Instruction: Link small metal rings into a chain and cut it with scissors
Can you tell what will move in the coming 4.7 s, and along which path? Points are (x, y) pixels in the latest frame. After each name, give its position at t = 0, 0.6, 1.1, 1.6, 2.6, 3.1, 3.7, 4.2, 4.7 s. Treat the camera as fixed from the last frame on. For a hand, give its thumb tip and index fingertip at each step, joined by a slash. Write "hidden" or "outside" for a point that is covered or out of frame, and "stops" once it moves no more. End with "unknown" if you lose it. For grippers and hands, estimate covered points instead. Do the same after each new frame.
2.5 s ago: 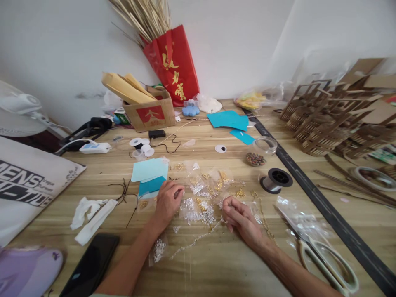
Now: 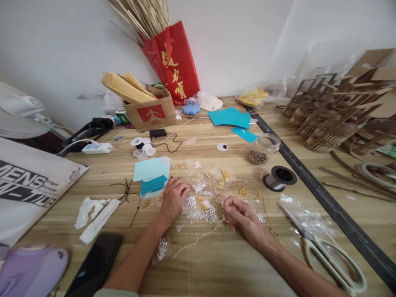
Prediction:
thin silver link chain: (199, 238) (199, 239) (199, 239) (200, 238) (202, 238) (202, 239) (202, 239) (218, 229) (223, 227)
left hand: (188, 188)/(189, 192) (187, 187)/(187, 191) (186, 188)/(187, 192) (187, 188)/(188, 192) (186, 187)/(188, 192) (185, 185)/(186, 190) (187, 184)/(188, 188) (213, 218)/(212, 225) (218, 240)/(219, 246)

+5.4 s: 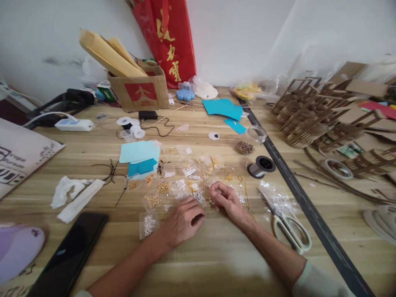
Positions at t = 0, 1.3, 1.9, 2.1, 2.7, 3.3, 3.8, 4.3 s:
thin silver link chain: (208, 208) (208, 208) (209, 209) (208, 210) (195, 213) stops
left hand: (204, 214)/(205, 221) (204, 213)/(204, 221) (203, 216)/(203, 222) (203, 211)/(205, 217) (198, 201)/(198, 202) (201, 202)/(199, 201) (200, 203)/(201, 204) (202, 204)/(202, 205)
right hand: (212, 192)/(213, 196) (211, 192)/(212, 197) (210, 192)/(213, 196) (211, 192)/(212, 197) (207, 198)/(209, 203) (206, 203)/(207, 206) stops

